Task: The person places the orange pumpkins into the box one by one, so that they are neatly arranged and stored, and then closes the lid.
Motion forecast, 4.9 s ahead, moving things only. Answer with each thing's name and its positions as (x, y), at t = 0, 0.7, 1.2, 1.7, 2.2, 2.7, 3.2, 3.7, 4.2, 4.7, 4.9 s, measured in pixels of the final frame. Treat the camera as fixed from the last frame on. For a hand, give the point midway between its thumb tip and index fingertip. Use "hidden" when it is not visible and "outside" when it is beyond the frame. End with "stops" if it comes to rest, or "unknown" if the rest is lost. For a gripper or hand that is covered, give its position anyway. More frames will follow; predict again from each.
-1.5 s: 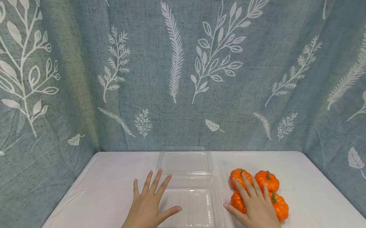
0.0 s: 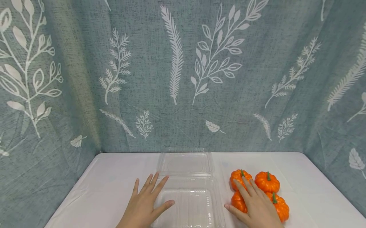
left hand: (164, 185) (147, 183) (145, 185) (146, 188) (147, 192) stops
right hand: (221, 189) (227, 193) (227, 193) (227, 196) (229, 198) (229, 203) stops

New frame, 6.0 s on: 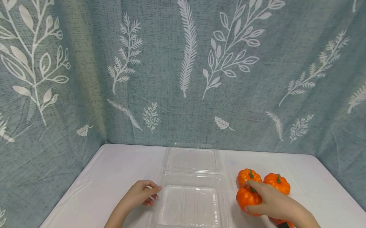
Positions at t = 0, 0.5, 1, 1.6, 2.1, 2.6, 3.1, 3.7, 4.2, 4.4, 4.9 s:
small orange pumpkin: (250, 200) (238, 193) (225, 189) (206, 186) (191, 181) (182, 183) (178, 187) (175, 191) stops
right hand: (234, 195) (222, 189) (210, 185) (193, 182) (180, 179) (171, 181) (167, 185) (163, 190) stops

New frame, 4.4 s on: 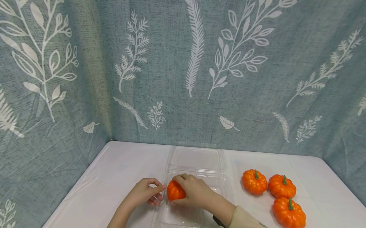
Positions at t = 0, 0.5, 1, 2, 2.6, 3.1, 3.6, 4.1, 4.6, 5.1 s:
right hand: (166, 189) (166, 189) (166, 188) (180, 192) (189, 196) (197, 194) (205, 194) (216, 195) (230, 194) (241, 197)

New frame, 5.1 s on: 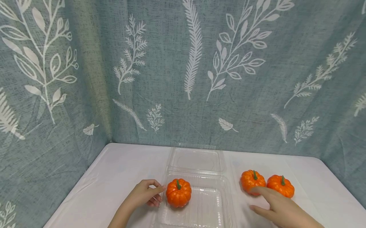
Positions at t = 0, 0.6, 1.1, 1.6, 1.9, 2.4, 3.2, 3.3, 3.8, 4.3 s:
right hand: (240, 198) (258, 199) (265, 199) (266, 201) (265, 202) (265, 204) stops

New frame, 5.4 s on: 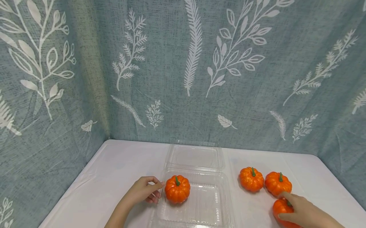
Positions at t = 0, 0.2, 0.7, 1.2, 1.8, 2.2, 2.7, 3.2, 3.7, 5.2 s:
small orange pumpkin: (288, 213) (290, 213) (289, 215) (283, 214) (273, 210) (266, 206) (255, 202) (238, 197) (212, 197) (181, 210)
right hand: (266, 205) (269, 205) (268, 207) (262, 206) (253, 202) (247, 199) (237, 194) (220, 191) (197, 191) (167, 201)

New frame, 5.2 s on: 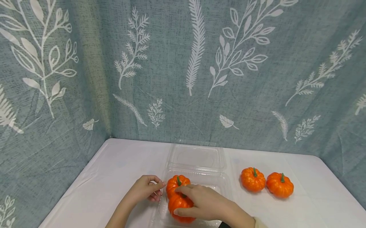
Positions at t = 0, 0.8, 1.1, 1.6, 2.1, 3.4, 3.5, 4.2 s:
right hand: (168, 199) (168, 199) (169, 199) (171, 206) (171, 206) (171, 203) (171, 203) (173, 204)

